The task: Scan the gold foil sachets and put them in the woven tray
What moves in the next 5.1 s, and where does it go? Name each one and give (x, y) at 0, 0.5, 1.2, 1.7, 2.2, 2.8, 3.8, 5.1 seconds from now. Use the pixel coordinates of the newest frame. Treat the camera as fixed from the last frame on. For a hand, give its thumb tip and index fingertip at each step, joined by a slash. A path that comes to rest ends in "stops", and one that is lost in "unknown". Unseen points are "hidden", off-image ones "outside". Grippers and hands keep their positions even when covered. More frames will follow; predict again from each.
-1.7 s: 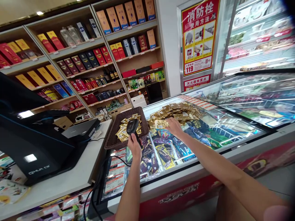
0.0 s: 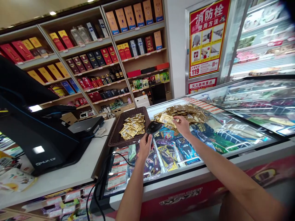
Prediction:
black handheld barcode scanner: (153, 128) (120, 131) (137, 126) (141, 125) (142, 126) (156, 129) (118, 132) (143, 126)
gold foil sachet: (168, 120) (141, 121) hidden hidden hidden hidden hidden hidden
gold foil sachet: hidden hidden (172, 125) (172, 125) (167, 129) (171, 121) (133, 126) hidden
left hand: (151, 135)/(152, 140) (123, 137)/(129, 138) (137, 132)/(141, 136) (142, 132)/(144, 135) (142, 132)/(145, 135) (154, 135)/(154, 141) (121, 138)/(127, 138) (142, 132)/(145, 137)
right hand: (172, 119)/(173, 119) (145, 119)/(145, 119) (175, 128)/(178, 123) (174, 129)/(177, 124) (169, 135)/(170, 128) (173, 123)/(174, 119) (136, 124)/(138, 121) (169, 124)/(170, 120)

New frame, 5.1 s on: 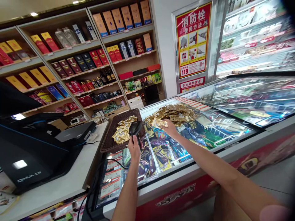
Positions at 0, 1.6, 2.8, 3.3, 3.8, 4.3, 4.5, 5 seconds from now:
black handheld barcode scanner: (136, 129) (120, 132) (134, 111) (131, 114) (140, 116) (144, 117) (136, 115) (116, 112)
gold foil sachet: (160, 123) (137, 124) hidden hidden hidden hidden hidden hidden
gold foil sachet: hidden hidden (175, 120) (166, 117) (164, 115) (162, 114) (162, 115) hidden
left hand: (134, 136)/(138, 140) (122, 138)/(128, 141) (132, 111)/(135, 119) (128, 114)/(132, 122) (138, 118)/(142, 124) (142, 119)/(144, 127) (134, 116)/(136, 123) (112, 112)/(120, 119)
right hand: (162, 125)/(163, 121) (137, 124)/(137, 120) (176, 121)/(179, 117) (165, 116)/(168, 111) (165, 114)/(169, 114) (164, 114)/(169, 113) (161, 115)/(166, 112) (139, 118)/(138, 113)

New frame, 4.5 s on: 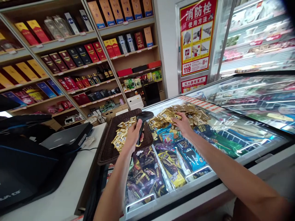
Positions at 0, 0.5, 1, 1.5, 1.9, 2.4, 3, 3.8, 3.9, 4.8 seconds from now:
black handheld barcode scanner: (144, 118) (119, 115) (127, 116) (136, 117) (147, 121) (149, 122) (127, 119) (120, 117) (121, 117) (135, 118)
gold foil sachet: hidden hidden (158, 124) (166, 117) (168, 115) (168, 115) (149, 121) hidden hidden hidden
gold foil sachet: hidden hidden hidden hidden hidden hidden hidden (155, 126) (155, 126) (166, 120)
left hand: (141, 120)/(143, 129) (114, 115)/(123, 123) (124, 116)/(128, 125) (135, 118)/(136, 127) (145, 122)/(145, 131) (147, 123)/(147, 131) (124, 118)/(127, 127) (117, 117)/(123, 126) (118, 117)/(124, 126) (134, 118)/(135, 127)
right hand: (172, 118)/(175, 113) (144, 120)/(143, 115) (162, 128)/(160, 126) (168, 119)/(170, 117) (170, 117)/(172, 115) (170, 117)/(172, 115) (152, 123)/(155, 120) (156, 130)/(155, 129) (157, 132)/(156, 130) (166, 121)/(168, 117)

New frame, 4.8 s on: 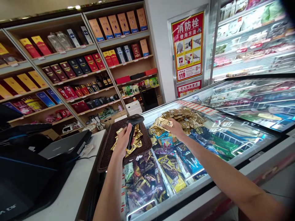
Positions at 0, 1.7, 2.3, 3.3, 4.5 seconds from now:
black handheld barcode scanner: (134, 123) (114, 124) (123, 125) stops
gold foil sachet: (163, 124) (128, 131) hidden hidden hidden
gold foil sachet: hidden hidden (156, 132) (146, 117) hidden
left hand: (133, 123)/(133, 132) (110, 125)/(118, 132) (121, 125)/(124, 134) stops
right hand: (163, 125)/(165, 121) (140, 126)/(138, 121) (158, 138)/(158, 131) (151, 117)/(151, 117) (167, 120)/(167, 118)

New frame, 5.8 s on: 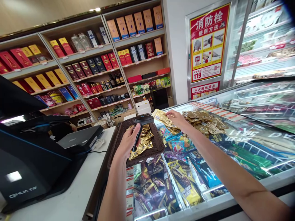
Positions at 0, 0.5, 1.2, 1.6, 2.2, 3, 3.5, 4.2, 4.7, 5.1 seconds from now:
black handheld barcode scanner: (142, 122) (126, 123) (145, 122) (143, 122) (149, 124) (130, 125) (136, 123) (141, 123) (149, 125) (146, 125)
gold foil sachet: (162, 117) (152, 143) stops
gold foil sachet: hidden hidden (174, 124) (173, 121) (169, 122) (144, 136) hidden hidden hidden hidden
gold foil sachet: hidden hidden hidden hidden hidden hidden hidden (173, 119) (169, 121) (167, 124)
left hand: (142, 124)/(141, 134) (125, 123)/(127, 132) (145, 123)/(144, 132) (142, 124)/(141, 133) (149, 127)/(145, 136) (129, 125)/(130, 134) (135, 124)/(135, 133) (139, 125)/(138, 134) (148, 127)/(144, 137) (145, 126)/(143, 136)
right hand: (167, 116)/(165, 117) (156, 134)/(155, 133) (178, 127)/(180, 121) (173, 120)/(173, 118) (169, 119)/(168, 119) (157, 131)/(154, 124) (181, 123)/(181, 122) (173, 119)/(175, 114) (167, 116)/(168, 116) (167, 120)/(166, 120)

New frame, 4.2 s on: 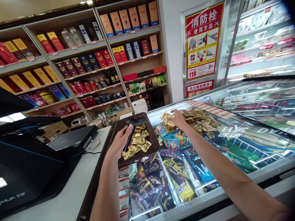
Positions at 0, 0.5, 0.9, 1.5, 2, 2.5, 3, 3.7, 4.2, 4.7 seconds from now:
black handheld barcode scanner: (135, 123) (144, 125) (140, 125) (130, 121) (134, 123) (136, 123) (139, 124) (137, 123) (125, 120) (139, 123)
gold foil sachet: (168, 118) (164, 120) (162, 124) (145, 144) stops
gold foil sachet: hidden hidden hidden hidden (165, 124) (159, 120) (159, 120) (154, 123) (137, 126) hidden
left hand: (134, 125)/(132, 134) (142, 127)/(139, 137) (139, 126)/(138, 136) (129, 123)/(129, 133) (132, 124)/(132, 133) (136, 124)/(135, 134) (139, 125)/(136, 135) (136, 124)/(136, 133) (125, 121)/(126, 131) (143, 127)/(140, 132)
right hand: (168, 118)/(171, 113) (162, 115)/(164, 115) (162, 119)/(161, 119) (172, 120)/(172, 119) (171, 126)/(168, 122) (164, 120)/(163, 117) (164, 119)/(162, 117) (159, 121)/(160, 119) (146, 123)/(145, 117) (181, 114)/(182, 112)

